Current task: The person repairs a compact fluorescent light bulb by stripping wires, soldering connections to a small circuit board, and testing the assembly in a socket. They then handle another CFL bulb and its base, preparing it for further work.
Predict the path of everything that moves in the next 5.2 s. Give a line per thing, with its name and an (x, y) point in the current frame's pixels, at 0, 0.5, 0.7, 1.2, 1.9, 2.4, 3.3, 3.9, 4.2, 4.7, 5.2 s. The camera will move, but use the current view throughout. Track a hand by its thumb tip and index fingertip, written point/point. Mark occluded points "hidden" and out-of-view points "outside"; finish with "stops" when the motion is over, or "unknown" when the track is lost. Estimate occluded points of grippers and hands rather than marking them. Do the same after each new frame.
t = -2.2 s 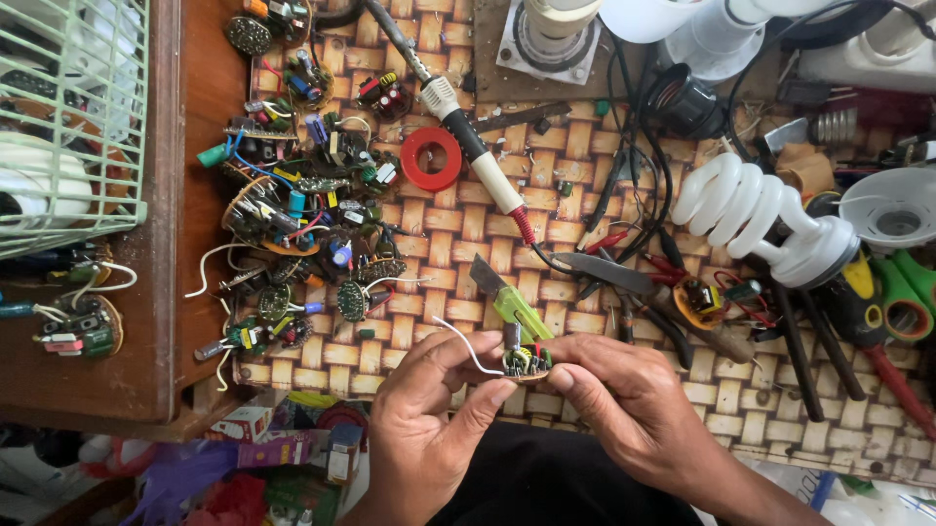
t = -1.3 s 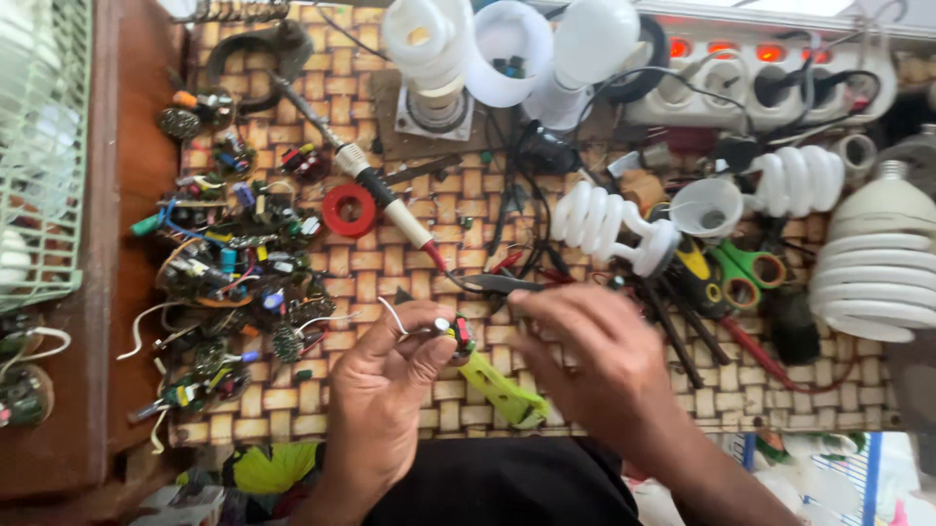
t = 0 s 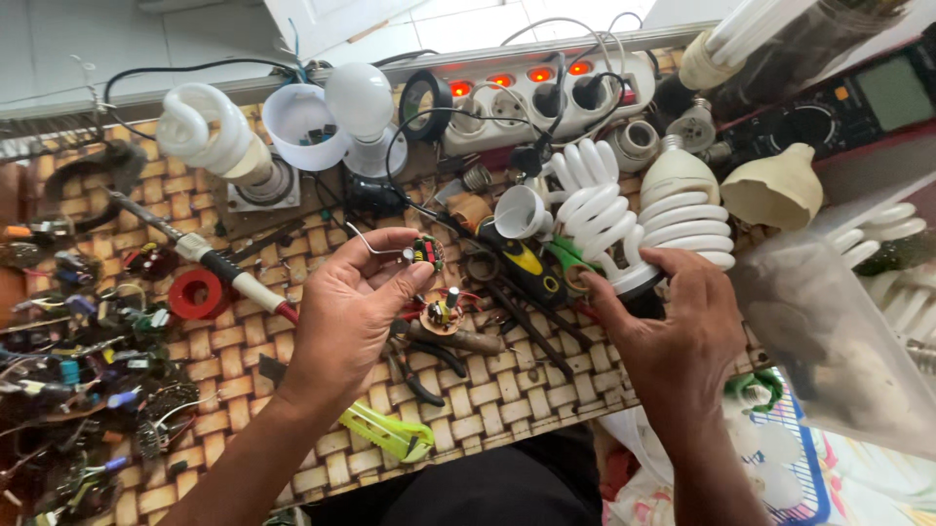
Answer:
small round circuit board with white wires: (424, 254) (391, 275) (352, 274) (269, 257) (275, 260) (281, 260) (289, 267) (297, 271) (291, 266) stops
white spiral CFL tube with round cap: (607, 237) (578, 252) stops
red alligator clip lead: (402, 306) (402, 306) (402, 306) (402, 306) (369, 259) (341, 241) (200, 291) (200, 291) (334, 264) (311, 249) (350, 306)
left hand: (426, 270)/(417, 238) (393, 293)/(384, 263) (355, 292)/(342, 259) (267, 268)/(261, 237) (268, 271)/(270, 238) (275, 275)/(274, 243) (291, 280)/(287, 250) (299, 283)/(293, 250) (292, 280)/(289, 252) (287, 280)/(291, 250) (283, 282)/(279, 252)
right hand: (592, 276)/(649, 255) (574, 278)/(622, 262) (569, 291)/(615, 262) (385, 298)/(360, 290) (347, 266)/(338, 257) (343, 252)/(332, 241) (365, 272)/(359, 256) (348, 253)/(332, 260) (368, 236)/(355, 237) (338, 249)/(326, 231) (321, 246)/(321, 242)

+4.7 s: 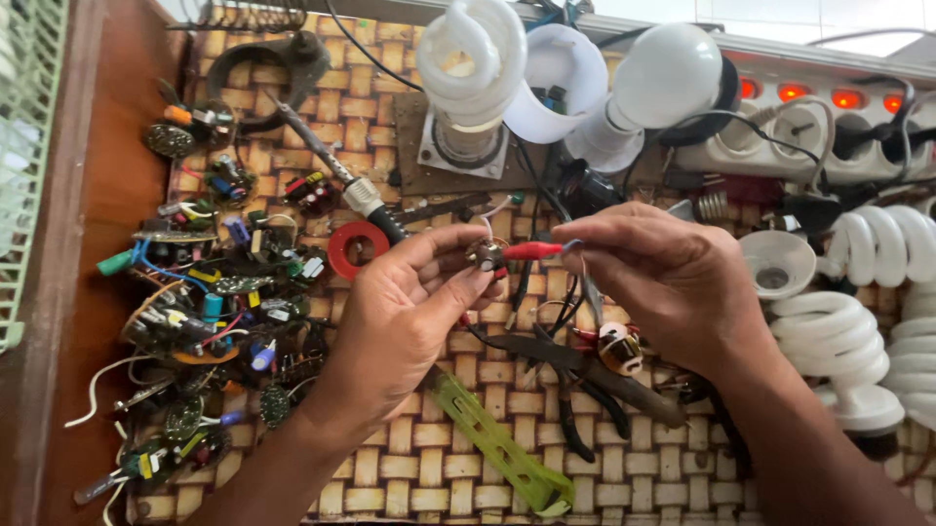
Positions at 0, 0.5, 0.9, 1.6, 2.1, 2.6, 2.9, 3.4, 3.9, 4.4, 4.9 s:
small round circuit board with white wires: (488, 257) (487, 262) (505, 269) (705, 400) (681, 362) (672, 353) (657, 343) (691, 394) (700, 402) (645, 402) (645, 405)
long black pincers: hidden hidden hidden (737, 382) (715, 348) (695, 273) (679, 249) (671, 249) stops
red alligator clip lead: (532, 251) (517, 312) stops
left hand: (488, 278)/(492, 237) (482, 278)/(479, 237) (507, 293)/(495, 246) (691, 423)/(707, 371) (671, 381)/(678, 335) (666, 370)/(669, 327) (655, 359)/(659, 317) (680, 410)/(693, 367) (687, 419)/(708, 383) (639, 420)/(644, 382) (635, 422)/(646, 386)
right hand: (568, 262)/(558, 235) (570, 262)/(569, 255) (679, 299)/(698, 259) (745, 448)/(777, 444) (758, 436)/(784, 423) (745, 351)/(766, 334) (754, 326)/(774, 313) (810, 467)/(819, 452) (769, 437)/(792, 412) (737, 436)/(731, 398) (725, 431)/(715, 413)

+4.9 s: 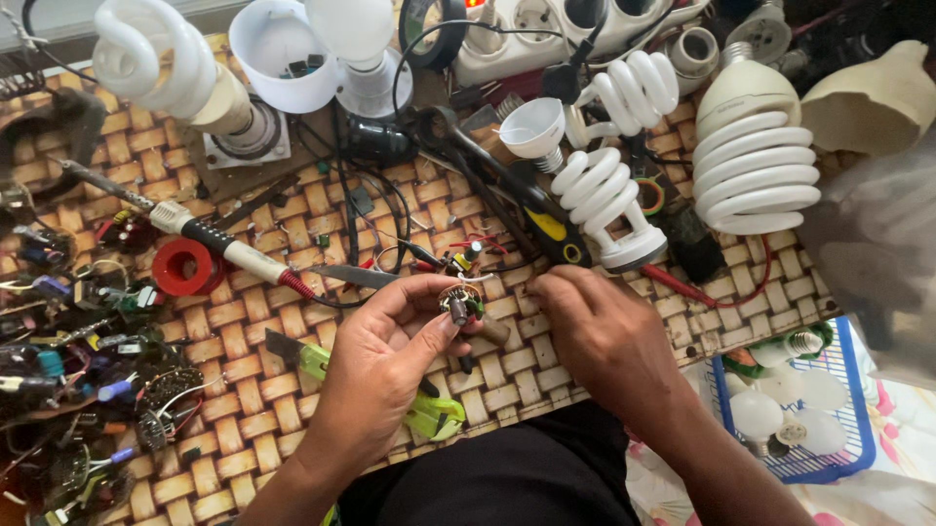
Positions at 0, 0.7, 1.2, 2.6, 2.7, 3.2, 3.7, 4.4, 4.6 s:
small round circuit board with white wires: (462, 304) (445, 300) (412, 305) (237, 347) (237, 341) (247, 323) (251, 309) (266, 305) (270, 305)
red alligator clip lead: (367, 264) hidden hidden (353, 213) (367, 204) (310, 244) (288, 286) stops
left hand: (454, 322)/(461, 289) (437, 313)/(438, 285) (406, 322)/(405, 290) (224, 368)/(227, 326) (224, 361)/(231, 318) (235, 342)/(236, 314) (232, 325)/(245, 291) (242, 321)/(259, 291) (251, 322)/(264, 288)
right hand: (546, 302)/(530, 289) (529, 294)/(520, 286) (512, 305)/(506, 291) (359, 218)/(344, 214) (371, 212)/(364, 205) (299, 264)/(278, 237) (302, 277)/(269, 268) (298, 282)/(288, 263) (302, 280)/(286, 265)

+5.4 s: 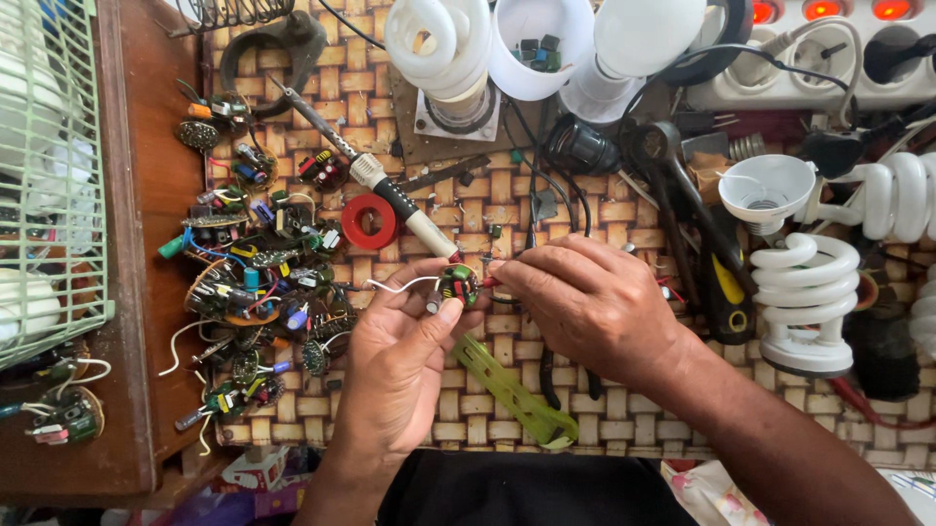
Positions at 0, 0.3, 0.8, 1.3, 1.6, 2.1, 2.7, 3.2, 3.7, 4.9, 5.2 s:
small round circuit board with white wires: (458, 285) (451, 282) (438, 276) (454, 280) (466, 284) (465, 281) (467, 276) (466, 273) (443, 223) (453, 206) (444, 206)
knife with wooden handle: (560, 316) (560, 316) (560, 316) (560, 316) (560, 316) (560, 316) (560, 316) (560, 316) (560, 316) (542, 353) (528, 358)
red alligator clip lead: (490, 282) (496, 272) (480, 265) (499, 271) (507, 277) (501, 279) (502, 277) (500, 277) (480, 244) (491, 234) (482, 232)
black alligator clip lead: hidden hidden hidden (547, 247) (518, 248) (507, 262) (503, 268) (501, 267) (487, 232) (496, 221) (486, 221)
left hand: (458, 307)/(450, 265) (458, 304)/(437, 266) (436, 298)/(418, 262) (455, 300)/(435, 260) (470, 306)/(450, 263) (471, 303)/(454, 258) (471, 297)/(461, 254) (471, 295)/(460, 252) (442, 246)/(429, 196) (448, 223)/(441, 179) (444, 228)/(435, 179)
right hand: (517, 279)/(498, 270) (506, 285)/(505, 243) (573, 306)/(523, 276) (538, 264)/(531, 244) (515, 256)/(528, 242) (515, 268)/(516, 249) (528, 273)/(518, 256) (529, 277)/(515, 252) (596, 277)/(587, 273) (577, 365)/(556, 335) (545, 379)/(534, 342)

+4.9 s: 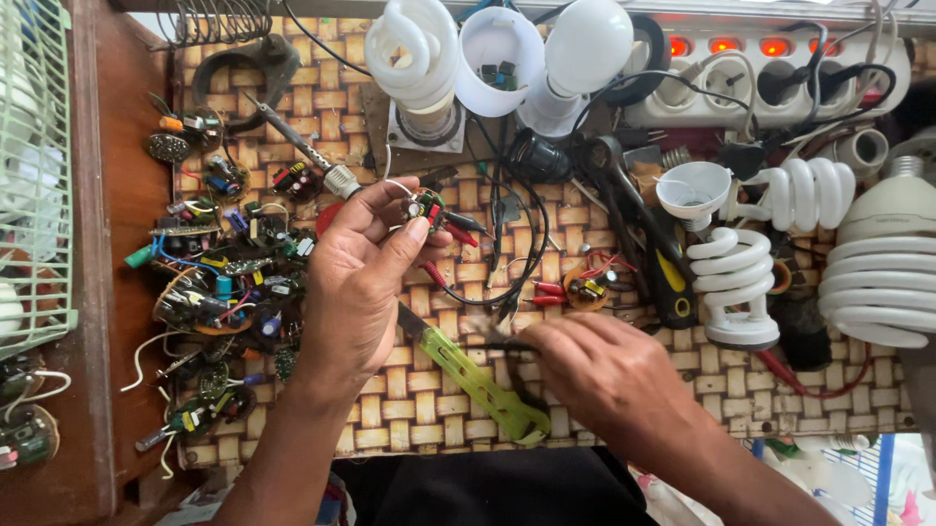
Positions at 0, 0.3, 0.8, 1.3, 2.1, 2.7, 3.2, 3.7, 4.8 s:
small round circuit board with white wires: (426, 209) (418, 208) (417, 225) (421, 227) (431, 230) (442, 225) (461, 240) (477, 263) hidden
round tan circuit board with yellow transformer: (586, 288) (586, 288) (578, 286) hidden hidden hidden hidden hidden (561, 298)
red alligator clip lead: (461, 234) (453, 232) (450, 247) (452, 248) (457, 252) (470, 252) (480, 258) hidden hidden
black alligator clip lead: (465, 222) (456, 222) (456, 241) (460, 242) (466, 247) (477, 243) (489, 254) (481, 283) hidden
black test cable with clips: (535, 231) (535, 231) (535, 231) (535, 231) (532, 242) (535, 235) (537, 231) (590, 234) (530, 215)
left hand: (421, 223)/(413, 185) (418, 228)/(408, 184) (403, 241)/(408, 201) (418, 251)/(423, 202) (431, 258)/(435, 204) (444, 243)/(434, 203) (463, 261)/(458, 211) (461, 281)/(469, 213) (500, 242)/(506, 228)
right hand: (544, 355)/(524, 328) (515, 370)/(504, 335) (576, 280)/(580, 265) (551, 272)/(538, 258) (531, 240)/(554, 200) (519, 307)/(522, 292) (536, 226)/(520, 203) (516, 224)/(505, 231) (570, 211)/(551, 195)

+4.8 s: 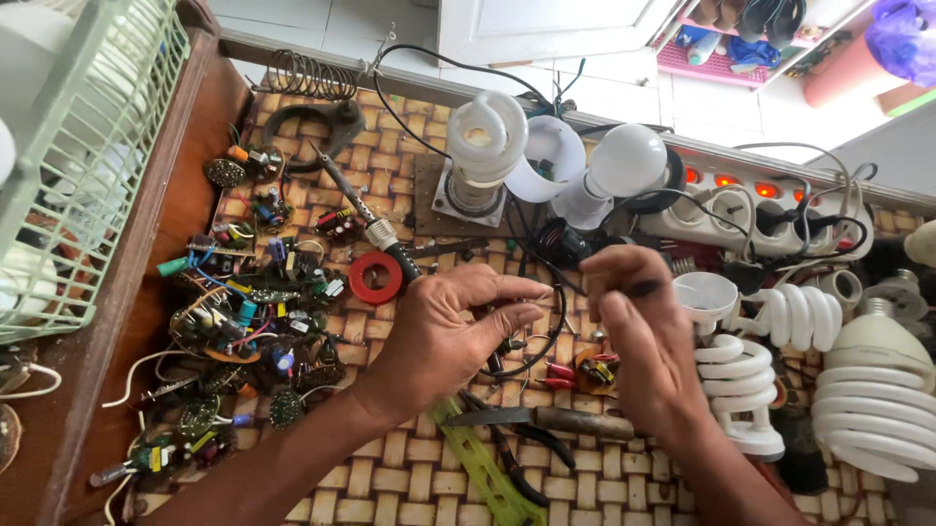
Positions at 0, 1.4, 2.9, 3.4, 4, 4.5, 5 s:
small round circuit board with white wires: hidden hidden (477, 319) (523, 291) (525, 283) (522, 293) (533, 309)
red alligator clip lead: hidden hidden hidden (515, 317) (526, 315) (534, 313) hidden
black test cable with clips: (573, 283) (558, 301) (556, 306) (596, 267) (575, 303) (494, 342) (501, 358)
left hand: (543, 304)/(549, 292) (531, 314)/(549, 286) (533, 310)/(549, 287) (538, 322)/(518, 310) (510, 293)/(508, 274) (498, 290)/(509, 281) (498, 304)/(509, 292)
right hand: (613, 285)/(590, 271) (556, 305)/(561, 298) (545, 314)/(557, 297) (591, 277)/(594, 269) (567, 306)/(579, 290) (577, 291)/(569, 268) (532, 330)/(547, 282)

